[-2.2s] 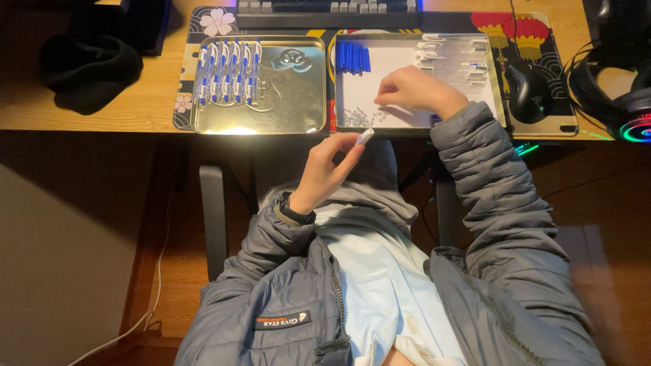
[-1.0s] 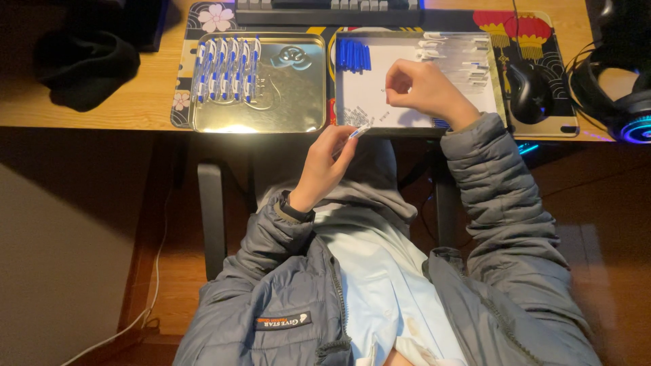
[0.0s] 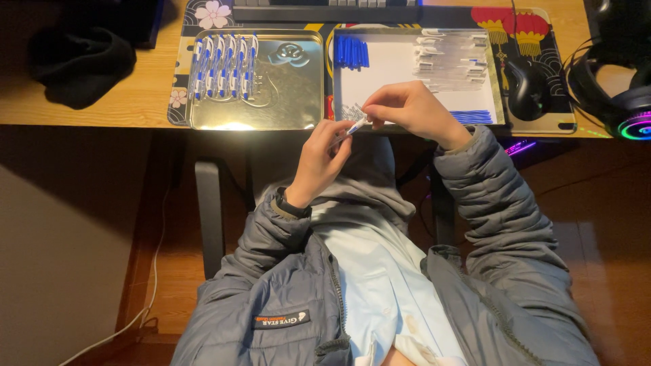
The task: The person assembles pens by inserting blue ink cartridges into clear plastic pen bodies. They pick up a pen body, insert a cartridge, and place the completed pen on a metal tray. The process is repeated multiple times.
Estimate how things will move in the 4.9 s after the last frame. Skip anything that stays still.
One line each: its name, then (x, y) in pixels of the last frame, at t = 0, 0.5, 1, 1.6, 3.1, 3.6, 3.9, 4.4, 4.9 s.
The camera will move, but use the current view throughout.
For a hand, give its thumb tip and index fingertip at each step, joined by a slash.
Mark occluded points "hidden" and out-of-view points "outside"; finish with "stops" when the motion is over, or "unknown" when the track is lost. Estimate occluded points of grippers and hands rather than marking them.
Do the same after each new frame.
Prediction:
clear pen body with white clip: (350, 131) (349, 129) (348, 130) (353, 132) (351, 138) (357, 148) (355, 141) (354, 136) (358, 135)
thin blue ink cartridge: hidden hidden hidden (456, 115) (450, 101) (390, 136) (389, 132) (389, 115) (407, 105)
left hand: (348, 138)/(354, 124) (348, 137)/(351, 122) (347, 138)/(352, 123) (349, 140)/(356, 129) (356, 147)/(357, 132) (364, 149)/(369, 142) (360, 145)/(363, 139) (358, 143)/(361, 136) (362, 141)/(365, 130)
right hand: (368, 112)/(361, 110) (363, 119)/(359, 113) (433, 111)/(430, 104) (456, 117)/(457, 116) (443, 106)/(438, 101) (386, 140)/(383, 138) (391, 131)/(384, 128) (374, 124)/(368, 120) (395, 111)/(386, 107)

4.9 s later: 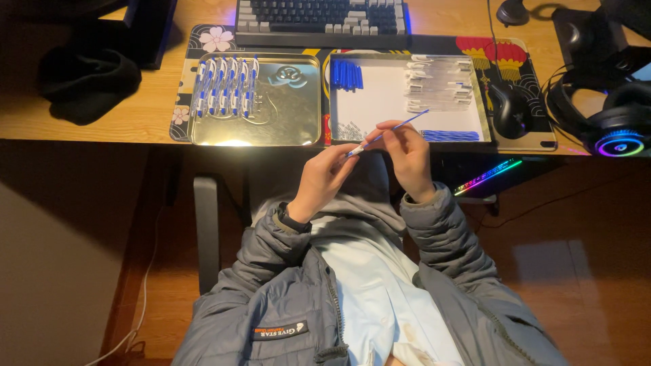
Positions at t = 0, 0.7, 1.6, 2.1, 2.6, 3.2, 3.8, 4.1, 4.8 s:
thin blue ink cartridge: (398, 126) (383, 129) hidden hidden hidden hidden hidden hidden hidden
blue pen plunger: hidden hidden (360, 76) (366, 85) (373, 93) (367, 133) (363, 145) (358, 148) (355, 149)
left hand: (356, 159)/(359, 149) (354, 160)/(357, 149) (346, 155)/(342, 151) (347, 156)/(343, 152) (349, 157)/(345, 151) (355, 160)/(360, 142) (356, 162)/(360, 147) (352, 156)/(353, 150) (355, 157)/(353, 150)
right hand: (387, 131)/(378, 128) (371, 139)/(400, 106) (373, 96)/(360, 89) (377, 101)/(379, 107) (380, 103)/(380, 103) (373, 127)/(370, 118) (371, 137)/(370, 131) (367, 143)/(364, 134) (364, 147)/(361, 138)

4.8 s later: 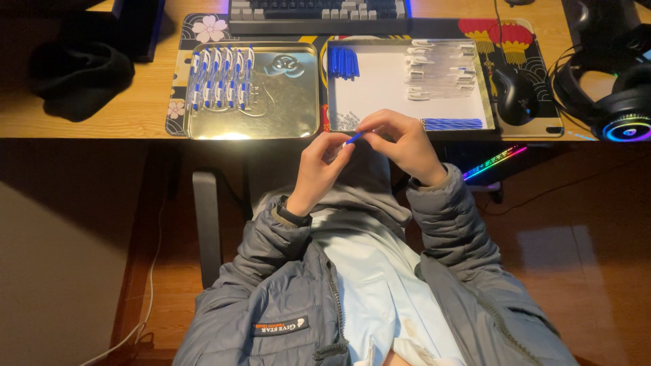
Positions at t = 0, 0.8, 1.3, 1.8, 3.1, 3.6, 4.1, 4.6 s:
clear pen body with white clip: (341, 148) (344, 147) (347, 148) (356, 139) (358, 141) (359, 143) stops
blue pen plunger: (354, 138) (352, 143) hidden hidden (372, 134) (375, 137) (375, 140) hidden
right hand: (363, 136)/(359, 127) (355, 141)/(357, 136) (352, 146)/(354, 143) (370, 123)/(372, 120) (379, 125)/(356, 127) (380, 124)/(353, 133) (378, 128)/(353, 138) (376, 134)/(354, 142)

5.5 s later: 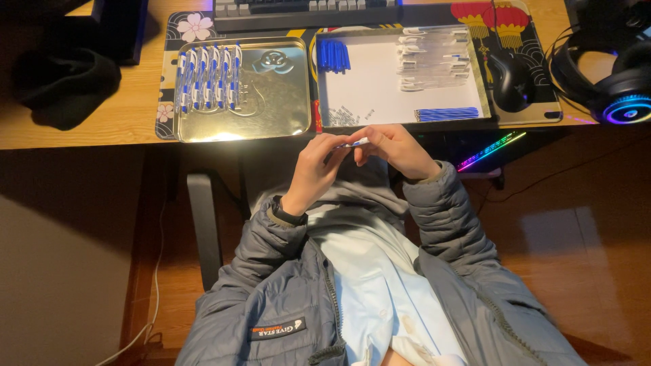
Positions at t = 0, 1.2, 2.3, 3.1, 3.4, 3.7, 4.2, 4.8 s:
clear pen body with white clip: (351, 144) (351, 139) (350, 140) (329, 130) (337, 134) (335, 130) (292, 84) (282, 78)
blue pen plunger: hidden (368, 131) (368, 130) (348, 112) (358, 116) (354, 113) (304, 73) hidden
black computer mouse: (511, 81) (511, 81) (511, 81) (511, 81) (520, 80) (519, 77) (533, 71) (501, 73)
left hand: (345, 149)/(351, 140) (344, 147)/(349, 138) (343, 148)/(351, 137) (328, 138)/(331, 126) (335, 140)/(339, 128) (331, 140)/(340, 126) (285, 97)/(296, 81) (277, 93)/(284, 83)
right hand: (368, 130)/(349, 138) (374, 122)/(345, 129) (401, 114)/(380, 114) (543, 56)/(536, 53) (526, 60)/(528, 54) (511, 62)/(521, 49) (521, 60)/(533, 46) (502, 62)/(513, 52)

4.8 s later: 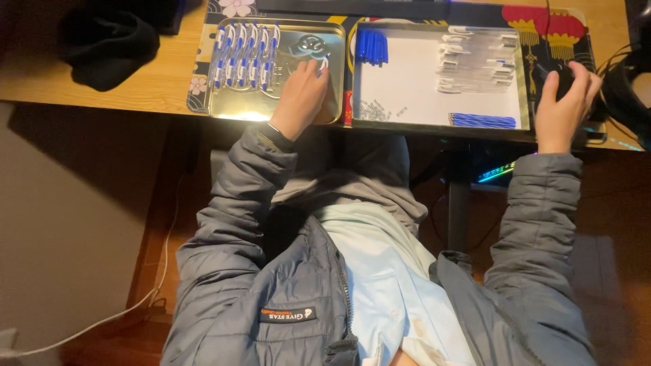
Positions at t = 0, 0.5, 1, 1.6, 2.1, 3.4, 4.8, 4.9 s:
clear pen body with white clip: (320, 67) (318, 66) (306, 77) (313, 100) (311, 101) (282, 49) (289, 52) (289, 52)
left hand: (313, 82)/(322, 72) (319, 75)/(324, 58) (299, 63)/(292, 59) (300, 106)/(294, 108) (298, 106)/(292, 105) (300, 79)/(289, 77) (348, 120)/(361, 93) (348, 121)/(361, 94)
right hand: (555, 75)/(569, 65) (556, 77)/(567, 67) (559, 75)/(569, 67) (558, 77)/(565, 68) (565, 75)/(573, 65) (562, 77)/(580, 61) (454, 138)/(465, 129) (454, 137)/(467, 129)

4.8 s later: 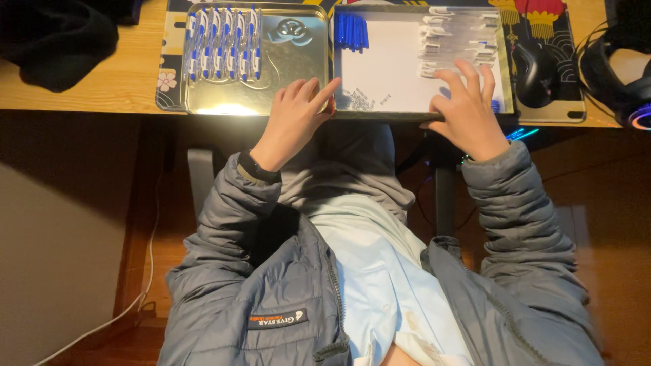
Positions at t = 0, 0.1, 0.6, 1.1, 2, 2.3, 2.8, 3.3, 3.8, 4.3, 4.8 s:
black computer mouse: (534, 74) (534, 74) (534, 74) (534, 74) (534, 74) (534, 74) (534, 59) (535, 63) (535, 72) stops
clear pen body with white clip: (450, 74) (450, 74) (450, 74) (455, 72) (371, 123) (381, 119) (348, 123) (326, 120) (308, 121) (323, 114) (350, 129)
small metal spring: hidden hidden hidden hidden hidden hidden (385, 95) (385, 95) (385, 95) (385, 95) (364, 116)
left hand: (325, 111)/(336, 83) (325, 112)/(336, 84) (325, 108)/(337, 83) (332, 114)/(340, 93) (360, 132)/(365, 112) (359, 135)/(369, 119) (347, 124)/(346, 118) (333, 112)/(322, 113) (316, 101)/(314, 100) (331, 120)/(335, 109) (358, 136)/(361, 125)
right hand: (432, 125)/(443, 115) (432, 124)/(444, 116) (429, 125)/(443, 115) (461, 77)/(464, 64) (390, 120)/(388, 112) (426, 90)/(419, 80) (522, 55)/(537, 33) (526, 57)/(534, 40) (459, 50)/(452, 46) (391, 95)/(396, 90) (372, 119)/(369, 109)

